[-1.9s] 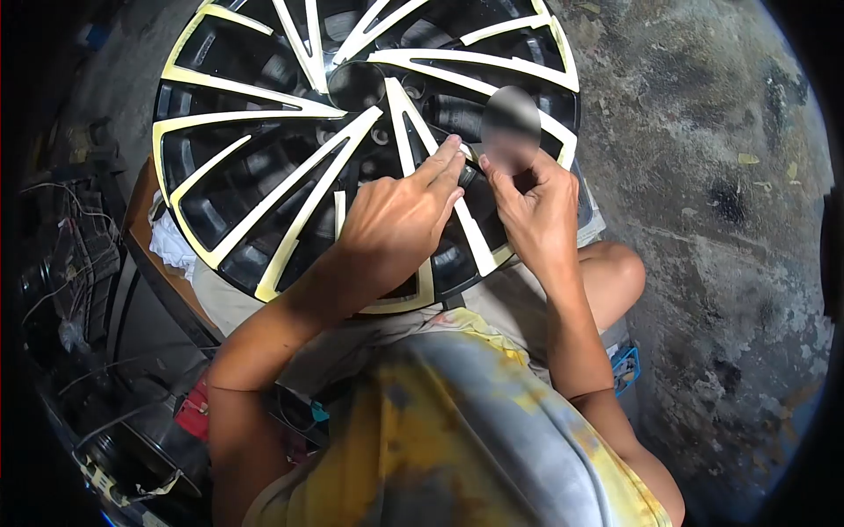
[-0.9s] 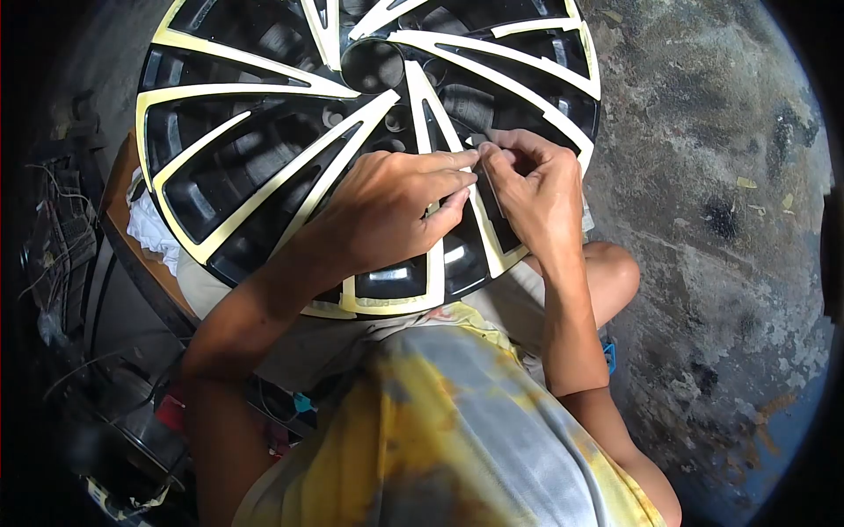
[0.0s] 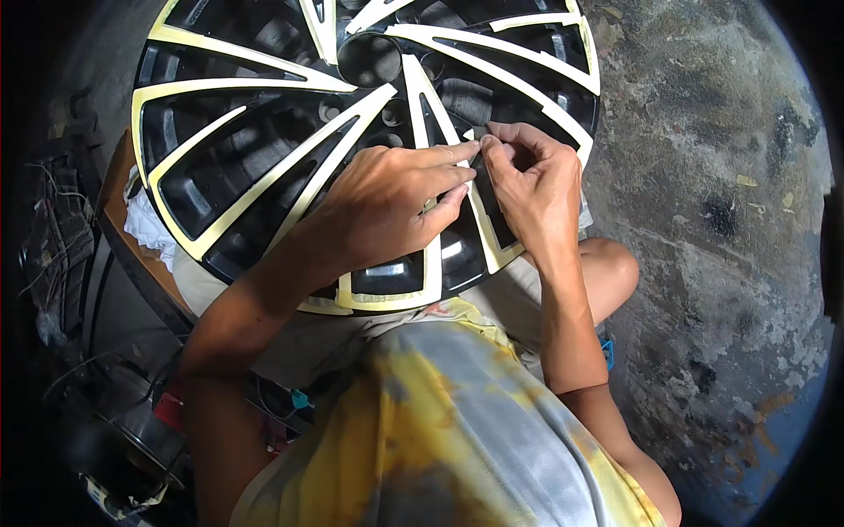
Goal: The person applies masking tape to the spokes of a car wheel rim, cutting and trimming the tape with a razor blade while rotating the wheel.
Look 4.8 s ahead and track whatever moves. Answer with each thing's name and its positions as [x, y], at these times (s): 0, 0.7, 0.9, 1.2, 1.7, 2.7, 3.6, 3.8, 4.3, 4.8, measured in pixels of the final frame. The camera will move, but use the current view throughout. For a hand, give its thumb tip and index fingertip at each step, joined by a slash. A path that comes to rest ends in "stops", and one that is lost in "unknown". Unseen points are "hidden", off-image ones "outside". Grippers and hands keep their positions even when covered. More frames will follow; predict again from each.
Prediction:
left hand: [452, 196]/[464, 178] [455, 196]/[467, 178] [454, 198]/[463, 180] [457, 202]/[468, 183] [452, 199]/[464, 181] [458, 184]/[469, 165] [461, 140]/[460, 126] stops
right hand: [494, 140]/[495, 136] [495, 138]/[496, 135] [491, 140]/[493, 136] [500, 142]/[498, 136] [493, 137]/[495, 136] [495, 144]/[491, 132] [499, 134]/[495, 114] [500, 134]/[498, 122] [500, 134]/[494, 120] [507, 127]/[497, 112]

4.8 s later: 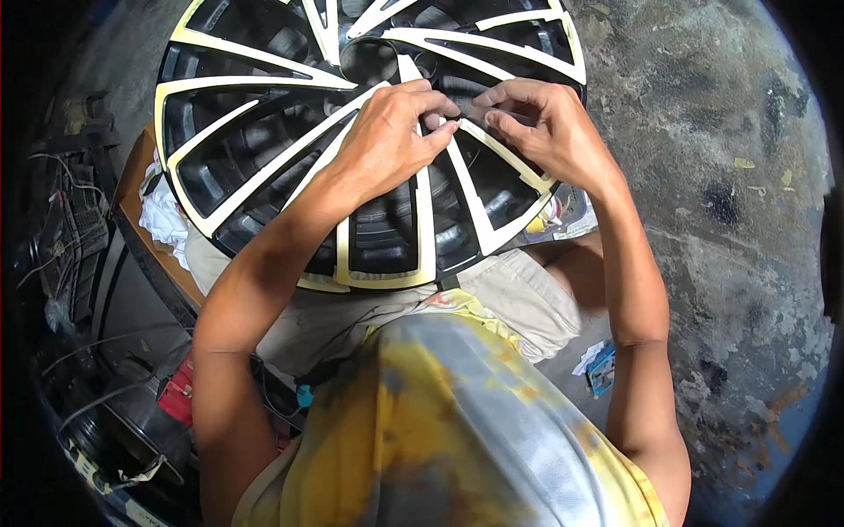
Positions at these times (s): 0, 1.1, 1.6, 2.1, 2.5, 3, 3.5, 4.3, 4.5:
razor blade: [476, 113] [473, 115] [479, 113] [480, 121] [478, 132] [492, 143] [509, 155] [535, 167] [534, 166]
left hand: [452, 128]/[452, 115] [457, 135]/[446, 127] [452, 129]/[440, 121] [455, 140]/[446, 131] [454, 142]/[441, 136] [454, 148]/[439, 141] [450, 155]/[435, 147] [449, 162]/[445, 160] [451, 166]/[447, 162]
right hand: [492, 113]/[482, 101] [488, 121]/[477, 107] [494, 120]/[480, 107] [493, 124]/[480, 110] [490, 133]/[476, 118] [502, 145]/[490, 131] [517, 162]/[503, 144] [552, 179]/[538, 154] [549, 178]/[533, 155]

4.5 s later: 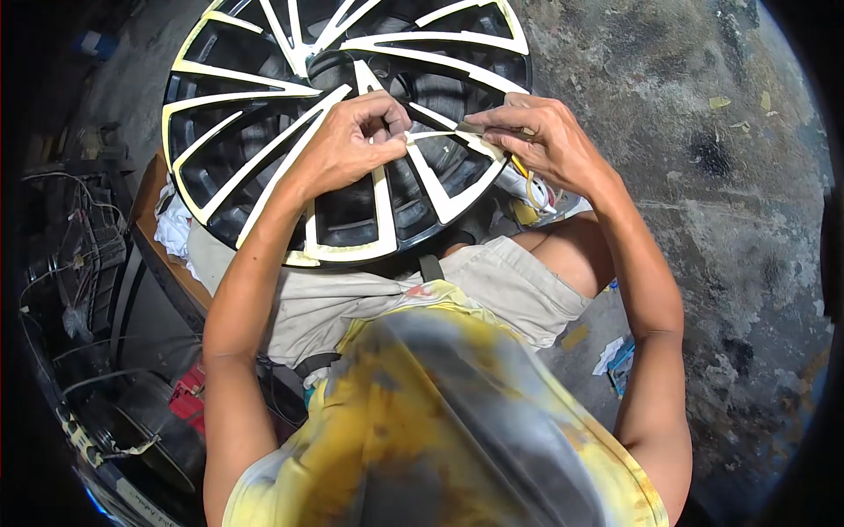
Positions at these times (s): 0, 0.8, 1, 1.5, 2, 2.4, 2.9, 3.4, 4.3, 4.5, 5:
razor blade: [473, 129] [492, 142] [488, 153] [504, 152] [552, 104] [570, 79] hidden hidden [310, 221] stops
long masking tape strip: [440, 133] [445, 141] [447, 143] [449, 145] [370, 115] [149, 193] hidden hidden hidden hidden hidden
left hand: [398, 142]/[395, 140] [395, 146]/[393, 140] [391, 147]/[382, 144] [393, 148]/[385, 147] [341, 114]/[340, 119] [128, 188]/[146, 190] [184, 150]/[182, 171] [187, 37]/[177, 48] [307, 260]/[288, 272] [306, 255]/[284, 266] [310, 255]/[293, 265]
right hand: [490, 137]/[471, 120] [506, 149]/[490, 132] [501, 159]/[485, 143] [519, 160]/[501, 143] [565, 117]/[559, 100] [532, 73]/[550, 95] [519, 60]/[511, 75] [439, 161]/[437, 186] [333, 226]/[315, 213] [329, 224]/[311, 212] [328, 220]/[317, 209]

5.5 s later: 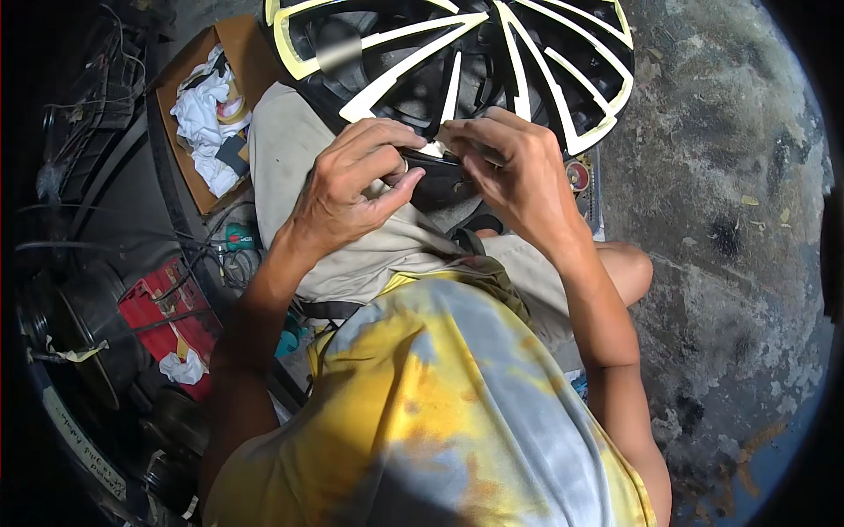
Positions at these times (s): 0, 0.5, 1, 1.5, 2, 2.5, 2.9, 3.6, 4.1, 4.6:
razor blade: [446, 134] [447, 140] [459, 142] [450, 140] [505, 121] [550, 143] [533, 92] [547, 100] [598, 87] [651, 92]
curled masking tape scrap: hidden hidden hidden hidden hidden [495, 219] [503, 201] [373, 27] hidden hidden
left hand: [416, 175]/[391, 175] [410, 175]/[390, 177] [419, 170]/[394, 170] [420, 172]/[393, 172] [418, 171]/[405, 167] [482, 232]/[470, 222] [489, 216]/[475, 202] outside/[349, 14] outside outside
right hand: [463, 152]/[455, 137] [468, 154]/[455, 140] [482, 155]/[472, 137] [473, 153]/[460, 140] [521, 129]/[511, 110] [564, 160]/[567, 150] [544, 104]/[543, 88] [565, 107]/[565, 108] [596, 94]/[591, 94] [651, 97]/[647, 96]

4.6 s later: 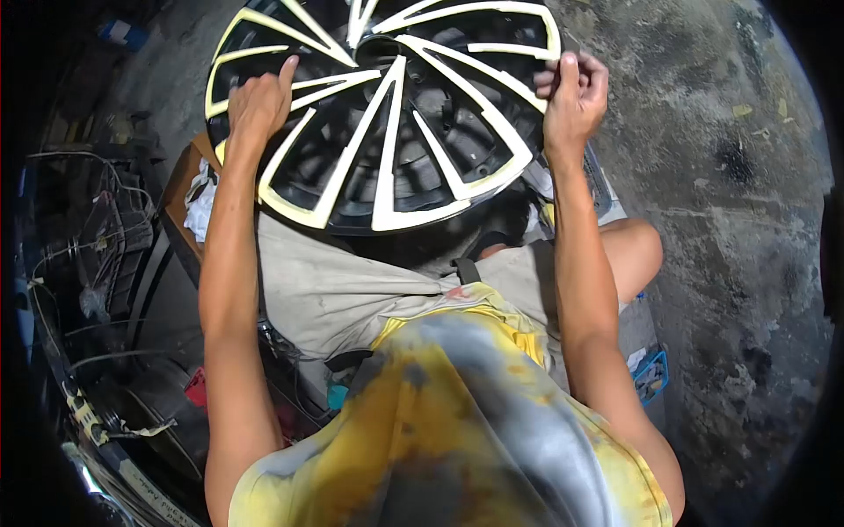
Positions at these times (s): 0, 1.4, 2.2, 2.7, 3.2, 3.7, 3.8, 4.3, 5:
razor blade: [567, 47] [489, 180] [530, 181] [547, 169] [549, 173] [540, 83] [523, 70] [442, 22] [437, 9]
left hand: [285, 69]/[279, 76] [300, 82]/[277, 100] [351, 84]/[345, 78] [461, 197]/[478, 176] [491, 199]/[500, 177] [511, 179]/[491, 166] [512, 180]/[492, 167] [515, 183]/[493, 170] [505, 178]/[487, 167]
right hand: [568, 53]/[568, 54] [494, 208]/[501, 206] [530, 200]/[533, 181] [542, 208]/[514, 159] [547, 184]/[544, 159] [504, 109]/[531, 114] [492, 99]/[520, 102] [431, 55]/[456, 45] [413, 47]/[441, 33]

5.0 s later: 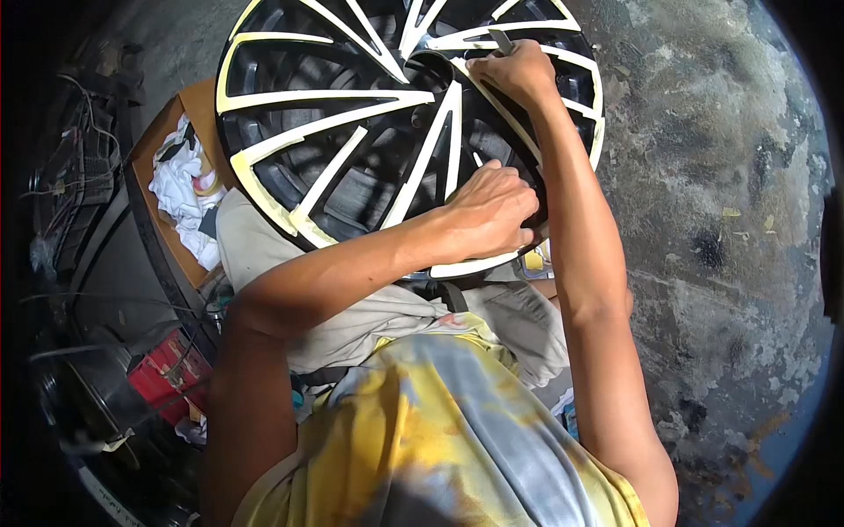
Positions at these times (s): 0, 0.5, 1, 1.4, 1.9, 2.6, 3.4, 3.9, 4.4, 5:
razor blade: [501, 41] [586, 157] [554, 161] [550, 163] [553, 163] [553, 169] [553, 183] [556, 199] [569, 210] [567, 219]
left hand: [527, 236]/[511, 220] [527, 229]/[515, 216] [534, 220]/[522, 205] [531, 217]/[520, 207] [533, 217]/[522, 203] [537, 204]/[528, 195] [539, 194]/[521, 174] [548, 184]/[530, 180] [541, 186]/[525, 179] [552, 189]/[535, 184]
right hand: [465, 71]/[493, 64] [592, 156]/[584, 144] [559, 170]/[554, 152] [559, 172]/[550, 156] [563, 169]/[552, 157] [563, 176]/[554, 157] [563, 187]/[555, 171] [568, 209]/[559, 191] [580, 219]/[573, 199] [577, 228]/[573, 215]

